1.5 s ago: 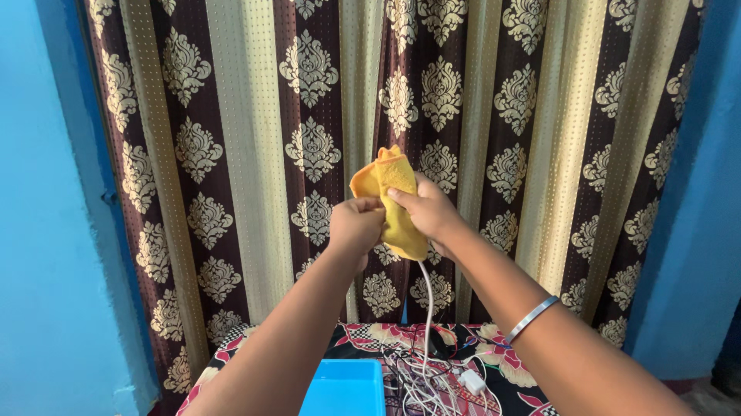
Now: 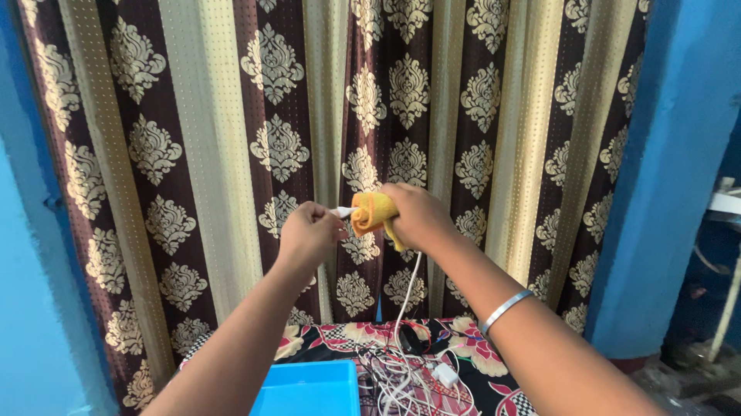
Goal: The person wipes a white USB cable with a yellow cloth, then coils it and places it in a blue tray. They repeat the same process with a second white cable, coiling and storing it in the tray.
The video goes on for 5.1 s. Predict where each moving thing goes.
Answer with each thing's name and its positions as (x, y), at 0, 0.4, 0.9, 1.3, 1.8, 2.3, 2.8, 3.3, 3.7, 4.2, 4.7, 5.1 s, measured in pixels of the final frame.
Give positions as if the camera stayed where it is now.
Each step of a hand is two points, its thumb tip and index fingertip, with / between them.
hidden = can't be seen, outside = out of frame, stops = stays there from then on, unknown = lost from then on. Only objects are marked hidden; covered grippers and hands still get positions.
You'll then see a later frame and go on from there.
yellow cloth: (374, 213) (358, 212) (384, 205) (367, 205) (378, 204) (407, 202) (411, 222) (387, 250) (414, 262) (410, 269) (417, 267) (429, 266)
white USB cable: (413, 275) (402, 274) (350, 214) (407, 274) (419, 270) (365, 208) (384, 224) (412, 299) (393, 273) (394, 277) (393, 286) (395, 275)
left hand: (331, 219)/(333, 222) (335, 213)/(348, 226) (334, 213)/(334, 232) (350, 213)/(354, 231) (352, 212)/(351, 235) (352, 215)/(349, 237) (376, 226)/(376, 242) (372, 257)/(374, 270) (386, 275)/(387, 290) (390, 277)/(389, 293) (385, 285)/(382, 301) (379, 283)/(374, 296)
right hand: (389, 216)/(380, 197) (372, 223)/(362, 195) (398, 208)/(391, 194) (377, 215)/(375, 188) (397, 209)/(391, 189) (427, 210)/(414, 191) (424, 232)/(418, 216) (410, 258)/(397, 241) (434, 271)/(422, 251) (432, 275)/(418, 256) (435, 277)/(427, 257) (448, 272)/(438, 256)

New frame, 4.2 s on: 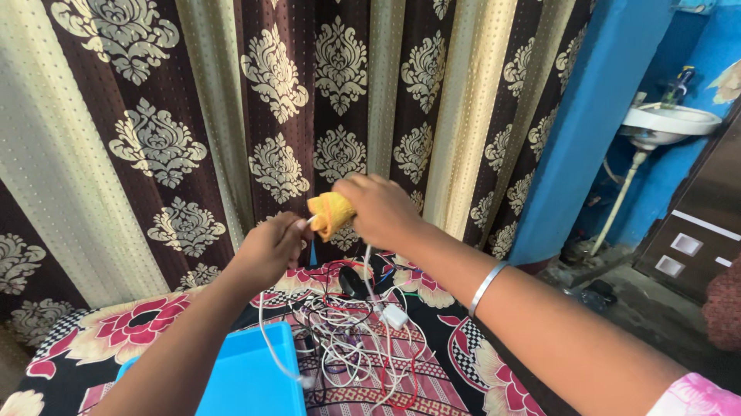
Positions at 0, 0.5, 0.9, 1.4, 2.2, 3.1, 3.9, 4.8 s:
yellow cloth: (330, 214) (339, 210) (355, 208) (360, 206) (331, 218) (371, 233) (380, 294) (356, 351)
white USB cable: (310, 221) (310, 232) (311, 218) (316, 215) (290, 318) (276, 254) outside (236, 400)
left hand: (304, 222)/(306, 242) (299, 233)/(297, 252) (290, 231)/(286, 248) (292, 229)/(290, 243) (316, 234)/(314, 251) (272, 257)/(268, 277) (244, 320)/(249, 332) (274, 295)/(284, 305)
right hand: (360, 213)/(339, 191) (363, 215)/(351, 191) (379, 207)/(365, 187) (383, 205)/(370, 185) (362, 215)/(343, 193) (394, 232)/(382, 213) (397, 294)/(389, 279) (295, 275)/(295, 292)

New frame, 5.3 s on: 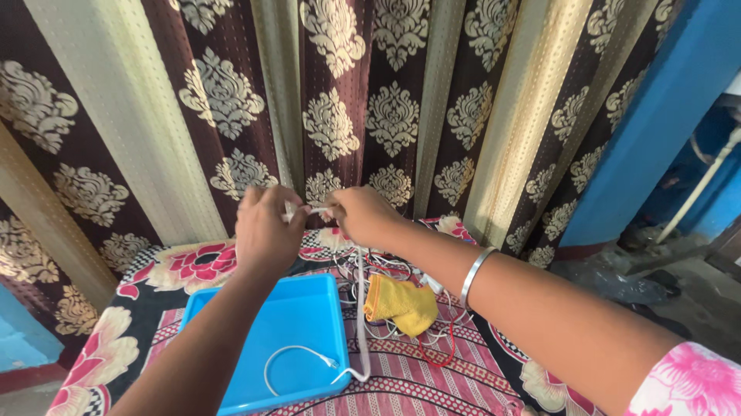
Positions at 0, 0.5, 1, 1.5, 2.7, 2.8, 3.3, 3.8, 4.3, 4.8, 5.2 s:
white USB cable: (360, 277) (309, 131) (304, 87) (282, 145) (267, 113) (262, 110) (237, 120) (245, 128) (289, 121) (277, 110) (254, 115)
left hand: (303, 210)/(293, 202) (281, 127)/(295, 162) (269, 73)/(292, 102) (233, 62)/(260, 85) (253, 78)/(303, 99) (246, 75)/(299, 92) (220, 64)/(260, 75) (242, 114)/(278, 125) (282, 101)/(323, 108) (252, 68)/(298, 70) (237, 69)/(267, 73)
right hand: (336, 212)/(330, 213) (333, 135)/(329, 133) (336, 103)/(336, 95) (285, 159)/(296, 169) (303, 88)/(299, 83) (298, 102)/(292, 100) (253, 174)/(264, 184) (268, 96)/(272, 113) (312, 51)/(309, 56) (288, 153)/(284, 161) (271, 172)/(277, 184)

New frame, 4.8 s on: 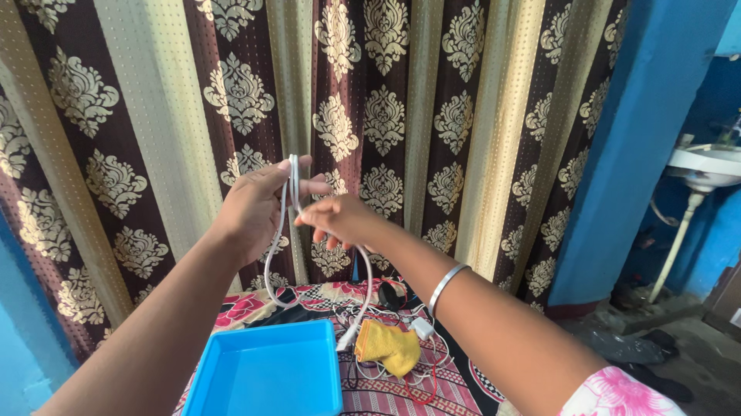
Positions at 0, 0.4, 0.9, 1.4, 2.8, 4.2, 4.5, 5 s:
white USB cable: (294, 187) (278, 190) (279, 206) (298, 194) (297, 180) (289, 198) (273, 200) (288, 176)
left hand: (281, 162)/(310, 162) (271, 162)/(289, 163) (276, 185)/(300, 197) (291, 180)/(317, 193) (279, 160)/(302, 181) (265, 171)/(279, 200) (245, 170)/(262, 197) (260, 144)/(273, 169)
right hand: (300, 216)/(296, 223) (287, 229)/(291, 239) (303, 206)/(302, 201) (322, 174)/(315, 174) (313, 178)/(307, 176) (309, 189)/(311, 194) (316, 178)/(307, 190) (315, 181)/(309, 179)

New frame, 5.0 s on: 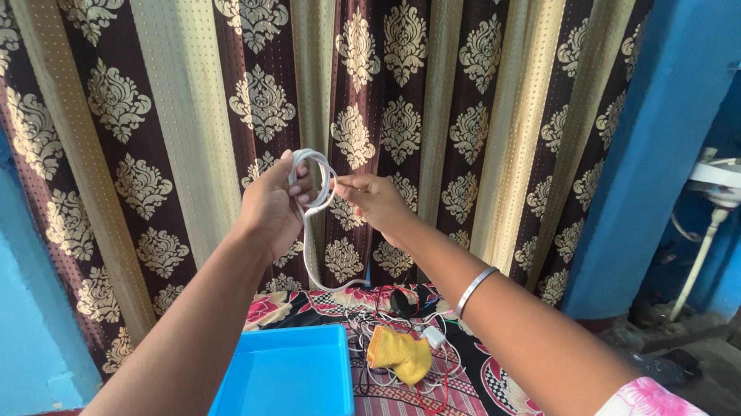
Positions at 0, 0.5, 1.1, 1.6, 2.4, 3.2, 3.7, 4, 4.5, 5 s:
white USB cable: (311, 183) (300, 175) (301, 177) (310, 179) (308, 173) (313, 215) (303, 198) (299, 195) (304, 206) (317, 211)
left hand: (287, 151)/(298, 175) (266, 155)/(285, 171) (269, 162)/(289, 179) (280, 164)/(299, 178) (282, 174)/(298, 183) (319, 190)/(316, 210) (296, 175)/(296, 187) (281, 173)/(284, 183) (301, 178)/(312, 189) (302, 182)/(315, 187)
right hand: (337, 188)/(331, 186) (327, 182)/(318, 180) (314, 171)/(312, 179) (318, 196)/(318, 177) (335, 172)/(326, 162) (323, 189)/(320, 185) (323, 231)/(309, 248) (329, 180)/(311, 179) (316, 195)/(314, 180) (325, 198)/(322, 184)

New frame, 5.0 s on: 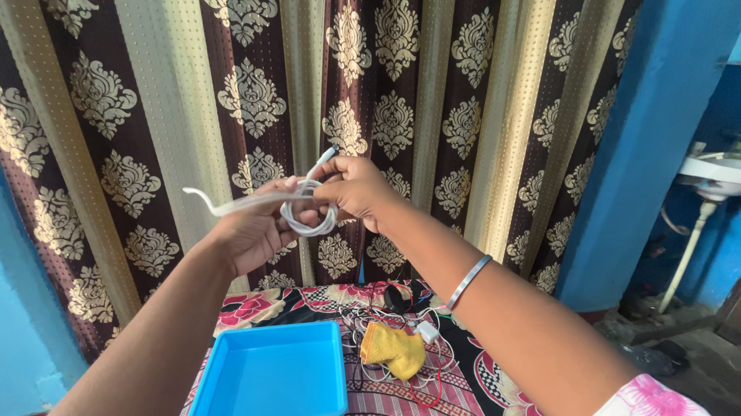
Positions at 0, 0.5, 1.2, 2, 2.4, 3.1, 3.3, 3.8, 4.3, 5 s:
white USB cable: (308, 208) (315, 206) (319, 205) (324, 223) (326, 227) (320, 207) (318, 204) (313, 198) (311, 196) (321, 186)
left hand: (292, 179)/(306, 184) (302, 189)/(315, 187) (300, 184)/(308, 187) (310, 207)/(312, 205) (311, 213)/(301, 208) (296, 194)/(312, 208) (295, 192)/(306, 198) (301, 203)/(278, 188) (305, 193)/(297, 183) (299, 196)/(289, 213)
right hand: (316, 195)/(313, 180) (318, 192)/(311, 180) (318, 171)/(311, 175) (317, 192)/(316, 195) (315, 196)/(314, 201) (320, 178)/(316, 177) (316, 170)/(311, 171) (314, 169)/(311, 169) (309, 162)/(305, 163) (328, 158)/(325, 154)

